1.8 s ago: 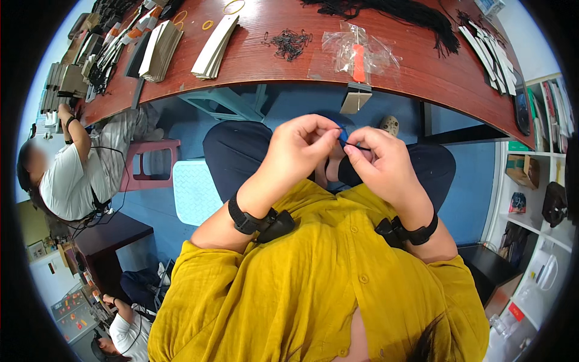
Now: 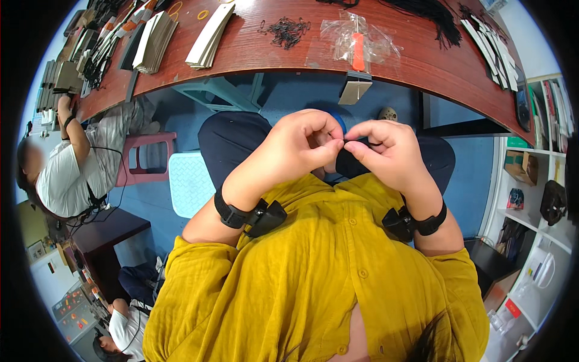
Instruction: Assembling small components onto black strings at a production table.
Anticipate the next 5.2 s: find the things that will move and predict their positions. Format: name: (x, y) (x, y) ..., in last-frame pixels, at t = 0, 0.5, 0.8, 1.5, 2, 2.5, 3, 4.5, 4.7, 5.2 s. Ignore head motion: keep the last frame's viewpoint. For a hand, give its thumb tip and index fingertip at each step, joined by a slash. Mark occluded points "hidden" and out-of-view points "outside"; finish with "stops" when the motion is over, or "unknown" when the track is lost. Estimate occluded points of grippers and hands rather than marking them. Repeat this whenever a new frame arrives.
black string: (346, 141) (359, 138) (355, 137) (339, 143) (350, 138) (353, 135) (360, 104) (359, 117) (360, 120) (356, 134)
beige paper hang tag: (354, 91) (354, 91) (354, 91) (354, 91) (354, 91) (354, 91) (354, 91) (360, 127) (360, 129) (344, 118)
left hand: (338, 146)/(336, 146) (344, 137)/(342, 136) (342, 138)/(343, 132) (335, 131)/(331, 133) (340, 141)/(343, 134) (342, 150)/(343, 147) (339, 137)/(343, 121) (349, 112)/(352, 105) (348, 117)/(356, 107) (342, 125)/(343, 131)
right hand: (354, 149)/(354, 142) (357, 139)/(363, 137) (355, 142)/(361, 138) (346, 148)/(349, 152) (361, 137)/(361, 145) (367, 122)/(359, 118) (364, 109)/(361, 97) (365, 123)/(368, 137) (367, 126)/(371, 140) (359, 131)/(364, 145)

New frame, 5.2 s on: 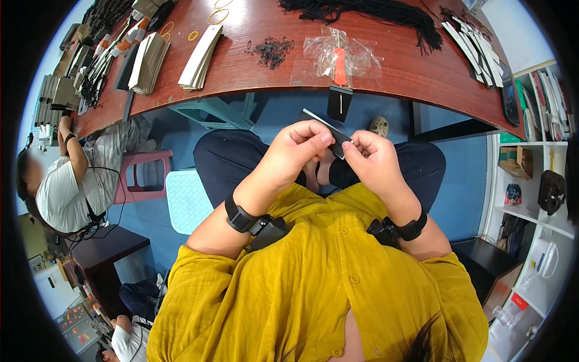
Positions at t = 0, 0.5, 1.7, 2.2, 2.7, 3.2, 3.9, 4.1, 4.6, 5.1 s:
black string: (343, 146) (341, 157) (334, 160) (331, 151) (317, 150) (307, 150) (316, 139) (372, 94) (465, 26) hidden
beige paper hang tag: (329, 132) (335, 176) hidden (332, 171) (341, 170) (334, 173) (374, 163) (408, 116) (475, 47) hidden
beige paper hang tag: hidden hidden hidden hidden hidden hidden hidden hidden (200, 44) (344, 137)
left hand: (328, 138)/(330, 144) (325, 165)/(339, 155) (329, 168)/(324, 164) (321, 144)/(318, 147) (300, 133)/(302, 136) (285, 119)/(288, 124) (281, 115)/(285, 118) (297, 113)/(303, 114) (202, 64)/(186, 52) (332, 147)/(333, 146)
right hand: (345, 144)/(351, 156) (340, 164)/(332, 153) (338, 156)/(341, 160) (342, 149)/(340, 157) (331, 178)/(339, 162) (329, 188)/(328, 160) (371, 180)/(375, 161) (415, 127)/(422, 109) (471, 49)/(482, 39) (342, 136)/(346, 132)

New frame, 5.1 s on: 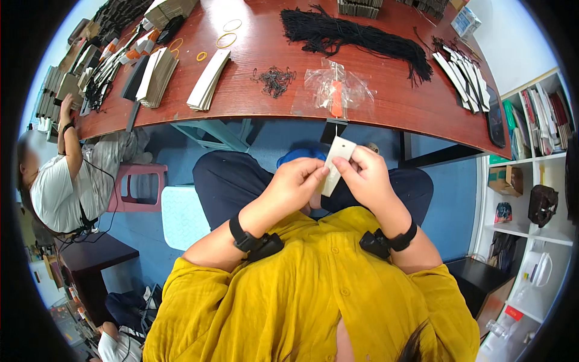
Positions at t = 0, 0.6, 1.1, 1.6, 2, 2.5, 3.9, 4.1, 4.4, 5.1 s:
beige paper hang tag: (337, 164) (330, 138) (332, 132) stops
black string: hidden hidden hidden (330, 146) (338, 146) (334, 166) (333, 175) (328, 168) (326, 166) (328, 172)
left hand: (325, 172)/(326, 171) (318, 148)/(316, 142) (322, 159)/(330, 152) (283, 116)/(295, 116) (248, 129)/(257, 126) (319, 167)/(325, 162) (327, 179)/(328, 173) (322, 173)/(323, 167) (322, 171)/(326, 165) (285, 118)/(289, 112)
right hand: (335, 163)/(339, 158) (380, 101)/(385, 100) (388, 72)/(392, 71) (385, 187)/(383, 184) (448, 162)/(443, 178) (357, 170)/(343, 172) (334, 184)/(332, 187) (338, 167)/(335, 169) (330, 169)/(325, 175) (330, 171)/(330, 172)

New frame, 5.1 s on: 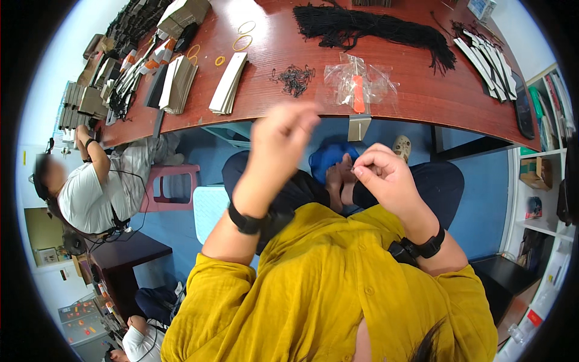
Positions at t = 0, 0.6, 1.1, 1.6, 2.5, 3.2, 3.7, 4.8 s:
black string: (354, 170) (354, 172) (367, 157) (368, 157) (362, 155) (358, 158) (356, 154) (346, 164)
small black safety pin: hidden (268, 77) (362, 156) (364, 156) (361, 157) (361, 159) hidden hidden
left hand: (307, 116)/(310, 110) (264, 77)/(260, 75) (353, 160)/(339, 157) (356, 161)/(342, 161) (354, 164)/(346, 162) (355, 164)/(356, 150) (349, 155)/(352, 152) (343, 164)/(338, 164)
right hand: (357, 169)/(356, 170) (358, 175)/(359, 177) (369, 162)/(372, 163) (369, 166)/(376, 167) (365, 161)/(368, 158) (362, 161)/(363, 162) (354, 164)/(351, 173) (353, 176)/(355, 172)

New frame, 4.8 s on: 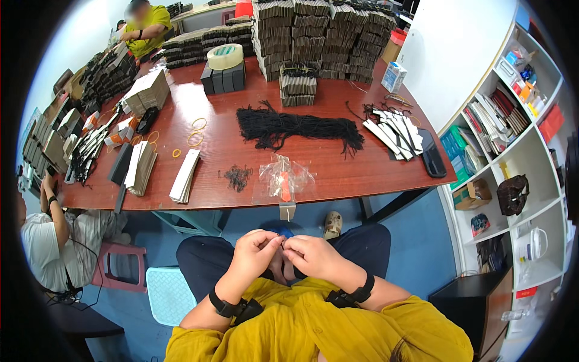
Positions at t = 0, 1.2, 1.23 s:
black string: (282, 240) (284, 262) (285, 263)
left hand: (280, 240)/(276, 241) (287, 262)/(288, 265) (287, 263)/(288, 266)
right hand: (289, 249)/(290, 246) (292, 260)/(289, 259) (291, 260)/(290, 260)

